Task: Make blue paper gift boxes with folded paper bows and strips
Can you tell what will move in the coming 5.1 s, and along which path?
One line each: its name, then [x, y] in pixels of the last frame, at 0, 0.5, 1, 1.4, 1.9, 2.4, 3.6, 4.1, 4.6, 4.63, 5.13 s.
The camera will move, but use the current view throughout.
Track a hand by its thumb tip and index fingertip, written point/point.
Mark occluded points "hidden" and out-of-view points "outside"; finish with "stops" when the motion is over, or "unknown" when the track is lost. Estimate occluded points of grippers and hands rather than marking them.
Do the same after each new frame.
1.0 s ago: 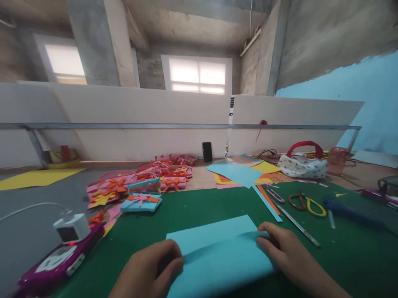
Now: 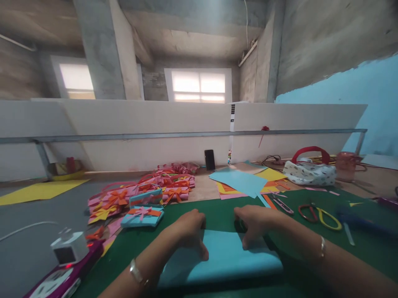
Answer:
light blue paper sheet: [221, 257] [230, 251] [230, 247] [224, 245] [215, 198] [218, 205] [218, 212] [218, 216] [218, 229] stops
left hand: [206, 263]/[205, 234] [200, 262]/[202, 249] [203, 257]/[207, 242] [199, 256]/[201, 256] [195, 201]/[199, 207] [199, 204]/[200, 206] [204, 202]/[203, 209] [190, 211]/[189, 217] [185, 223]/[187, 220] [185, 222]/[186, 220] [187, 221]/[187, 220]
right hand: [248, 249]/[240, 226] [250, 245]/[245, 236] [252, 238]/[250, 237] [253, 252]/[241, 236] [240, 197]/[233, 198] [241, 191]/[242, 195] [246, 183]/[245, 190] [246, 186]/[245, 191] [244, 204]/[243, 209] stops

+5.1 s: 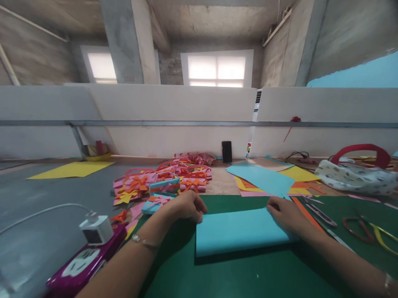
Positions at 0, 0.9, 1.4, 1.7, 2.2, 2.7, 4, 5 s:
light blue paper sheet: [241, 231] [234, 229] [237, 227] [224, 229] [239, 230] [244, 229] [242, 227] [235, 225]
left hand: [206, 216]/[205, 214] [209, 219]/[206, 216] [234, 223]/[232, 217] unknown
right hand: [270, 207]/[268, 212] [267, 207]/[263, 209] [263, 209]/[260, 210] [263, 209]/[260, 209] [267, 210]/[263, 210] [261, 212]/[260, 205] [292, 234]/[291, 242] [248, 212]/[254, 214]

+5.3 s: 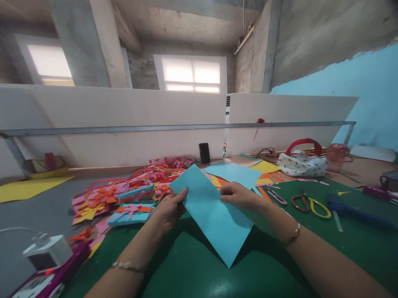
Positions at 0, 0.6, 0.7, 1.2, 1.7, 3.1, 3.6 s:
light blue paper sheet: [210, 214] [211, 212] [210, 209] [196, 184] [193, 177] [203, 196] [206, 216]
left hand: [191, 191]/[192, 189] [183, 187]/[186, 184] [184, 187]/[188, 185] [206, 206]/[204, 202] unknown
right hand: [220, 200]/[226, 202] [217, 200]/[219, 201] [217, 196]/[216, 195] [215, 194]/[219, 200] [214, 195]/[215, 198] [219, 197]/[219, 197] [232, 214]/[231, 211]

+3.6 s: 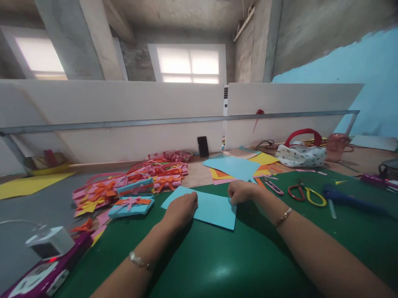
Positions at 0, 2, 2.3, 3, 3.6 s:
light blue paper sheet: [204, 207] [210, 208] [212, 207] [206, 207] [220, 228]
left hand: [200, 207]/[197, 201] [197, 207]/[187, 207] [191, 209]/[188, 204] [176, 212]/[176, 206] [196, 234]/[198, 207]

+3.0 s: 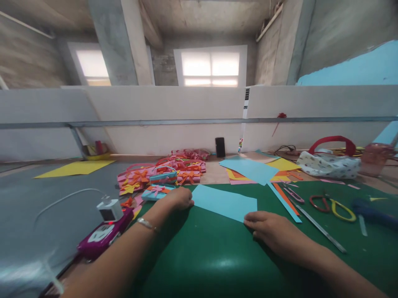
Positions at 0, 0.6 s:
light blue paper sheet: [224, 203] [236, 223]
left hand: [197, 203]/[196, 198] [215, 224]/[216, 202]
right hand: [256, 233]/[242, 232] [271, 221]/[259, 207]

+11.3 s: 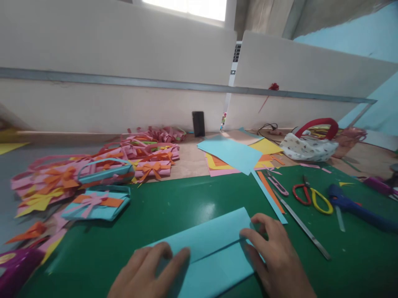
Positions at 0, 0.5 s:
right hand: [255, 243]/[243, 234] [255, 238]/[238, 243]

